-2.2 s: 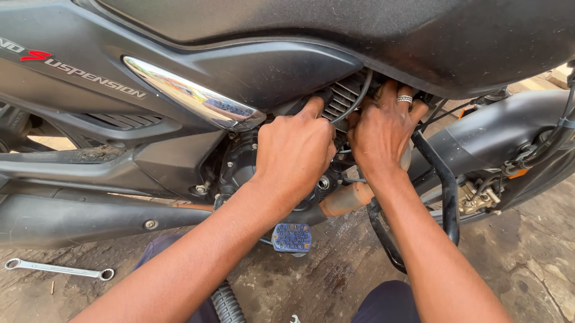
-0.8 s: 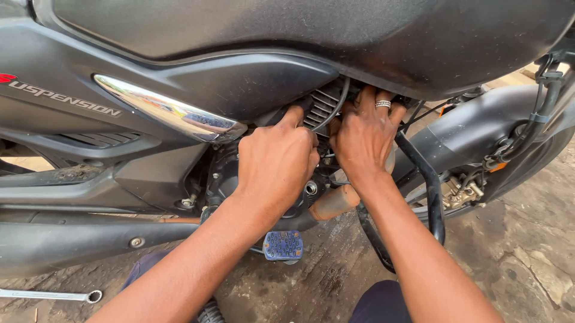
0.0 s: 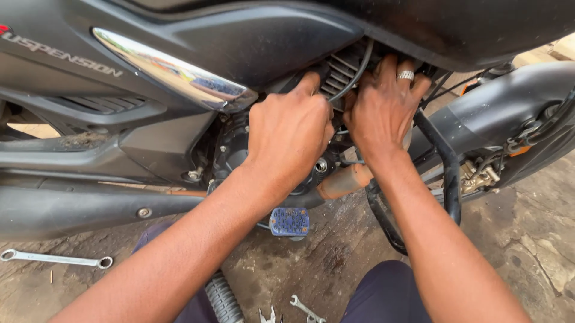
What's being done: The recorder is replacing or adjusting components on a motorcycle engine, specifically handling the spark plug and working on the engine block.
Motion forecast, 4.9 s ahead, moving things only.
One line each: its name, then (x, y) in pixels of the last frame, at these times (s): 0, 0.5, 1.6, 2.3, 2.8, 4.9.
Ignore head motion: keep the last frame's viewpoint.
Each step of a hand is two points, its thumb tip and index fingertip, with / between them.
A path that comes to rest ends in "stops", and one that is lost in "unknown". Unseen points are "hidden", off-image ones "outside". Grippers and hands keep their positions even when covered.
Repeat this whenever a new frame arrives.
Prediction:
left hand: (321, 121)/(313, 121) (320, 121)/(311, 122) (333, 128)/(327, 127) (329, 127)/(323, 127) (328, 127)/(318, 127) (332, 135)/(327, 133)

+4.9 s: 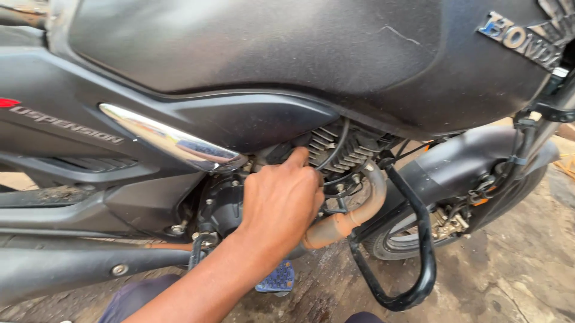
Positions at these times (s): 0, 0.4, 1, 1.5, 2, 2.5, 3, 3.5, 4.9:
long silver ring spanner: hidden hidden (345, 189) (319, 206) (335, 199) (318, 199) (314, 204) (308, 205) (342, 189)
left hand: (313, 193)/(309, 192) (314, 188)/(313, 185) (319, 187)/(316, 185) (325, 188)/(324, 178) (324, 190)/(324, 179) (323, 190)/(322, 184) (319, 191)/(316, 187) (319, 190)/(319, 182) (316, 188)/(316, 182)

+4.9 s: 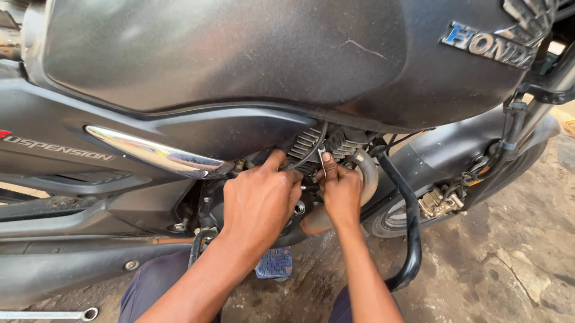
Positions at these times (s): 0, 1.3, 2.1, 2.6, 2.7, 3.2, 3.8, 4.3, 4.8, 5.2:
long silver ring spanner: (331, 181) (323, 183) (307, 195) (301, 196) (301, 192) (295, 190) (299, 192) (304, 192) (300, 194) (314, 187)
left hand: (299, 187)/(299, 181) (295, 185)/(294, 182) (304, 180)/(312, 147) (304, 174)/(305, 156) (301, 180)/(306, 155) (311, 177)/(307, 153) (315, 176)/(305, 155) (315, 175)/(304, 156) (315, 174)/(300, 161) (313, 176)/(305, 159)
right hand: (330, 154)/(319, 178) (327, 157)/(314, 180) (314, 192)/(302, 203) (299, 197)/(287, 198) (303, 193)/(289, 201) (298, 187)/(284, 192) (295, 190)/(286, 192) (316, 179)/(304, 200) (300, 187)/(293, 193) (323, 180)/(309, 207)

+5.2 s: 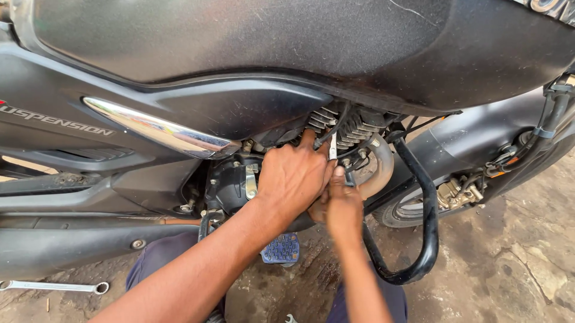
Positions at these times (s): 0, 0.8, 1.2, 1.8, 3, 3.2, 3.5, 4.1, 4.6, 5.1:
long silver ring spanner: (332, 178) (350, 174) (330, 178) (318, 183) (317, 184) (350, 174) (307, 180) (311, 177) (315, 180) (350, 173)
left hand: (333, 166)/(325, 147) (338, 165)/(322, 152) (341, 165)/(327, 148) (332, 162)/(321, 148) (325, 160)/(308, 165) (320, 162)/(308, 167) (322, 163)/(308, 168) (322, 159)/(308, 165) (323, 161)/(312, 158) (333, 157)/(315, 155)
right hand: (342, 170)/(325, 198) (345, 156)/(337, 170) (337, 162)/(319, 171) (332, 162)/(309, 166) (333, 158)/(314, 157) (347, 150)/(336, 174) (328, 158)/(307, 156) (327, 153)/(311, 154) (334, 147)/(311, 153) (343, 142)/(332, 165)

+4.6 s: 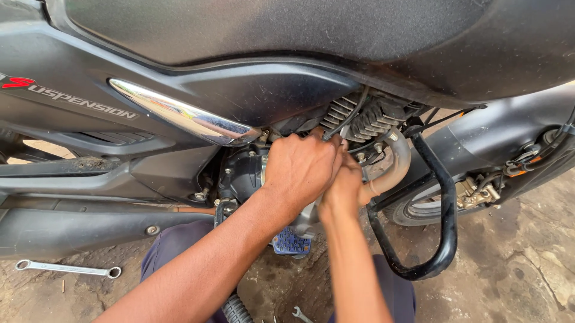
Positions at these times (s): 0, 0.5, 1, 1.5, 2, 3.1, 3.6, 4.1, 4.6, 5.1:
long silver ring spanner: (329, 174) (365, 169) (364, 169) (329, 174) (365, 166) (326, 172) (320, 169) (344, 172) (362, 167) (329, 173)
left hand: (340, 155)/(328, 152) (351, 151)/(332, 149) (353, 149)/(336, 141) (354, 151)/(337, 141) (353, 150)/(336, 142) (357, 150)/(337, 141) (357, 151)/(334, 143) (356, 150)/(333, 143) (357, 150)/(330, 149) (356, 150)/(334, 142)
right hand: (350, 142)/(326, 147) (360, 137)/(347, 160) (358, 137)/(344, 159) (350, 149)/(330, 144) (358, 137)/(346, 157) (348, 147)/(330, 144) (343, 145)/(323, 133) (354, 135)/(335, 148) (357, 139)/(342, 154) (350, 145)/(330, 149)

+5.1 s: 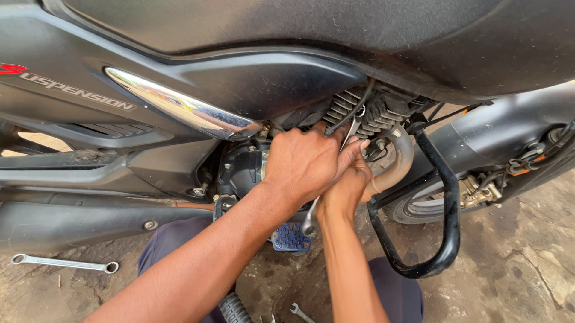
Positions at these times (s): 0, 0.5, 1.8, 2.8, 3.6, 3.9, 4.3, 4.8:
long silver ring spanner: (333, 170) (328, 167) (337, 177) (357, 174) (355, 177) (351, 177) (353, 177) (349, 181)
left hand: (363, 147)/(340, 139) (362, 147)/(339, 139) (362, 147)/(335, 143) (363, 153)/(348, 124) (359, 158)/(344, 124) (360, 165)/(337, 127) (355, 166)/(346, 130) (351, 167)/(345, 130)
right hand: (355, 142)/(335, 146) (354, 144)/(338, 138) (354, 138)/(337, 138) (357, 130)/(344, 156) (358, 170)/(343, 200) (353, 177)/(345, 202) (352, 182)/(346, 201) (349, 184)/(337, 200)

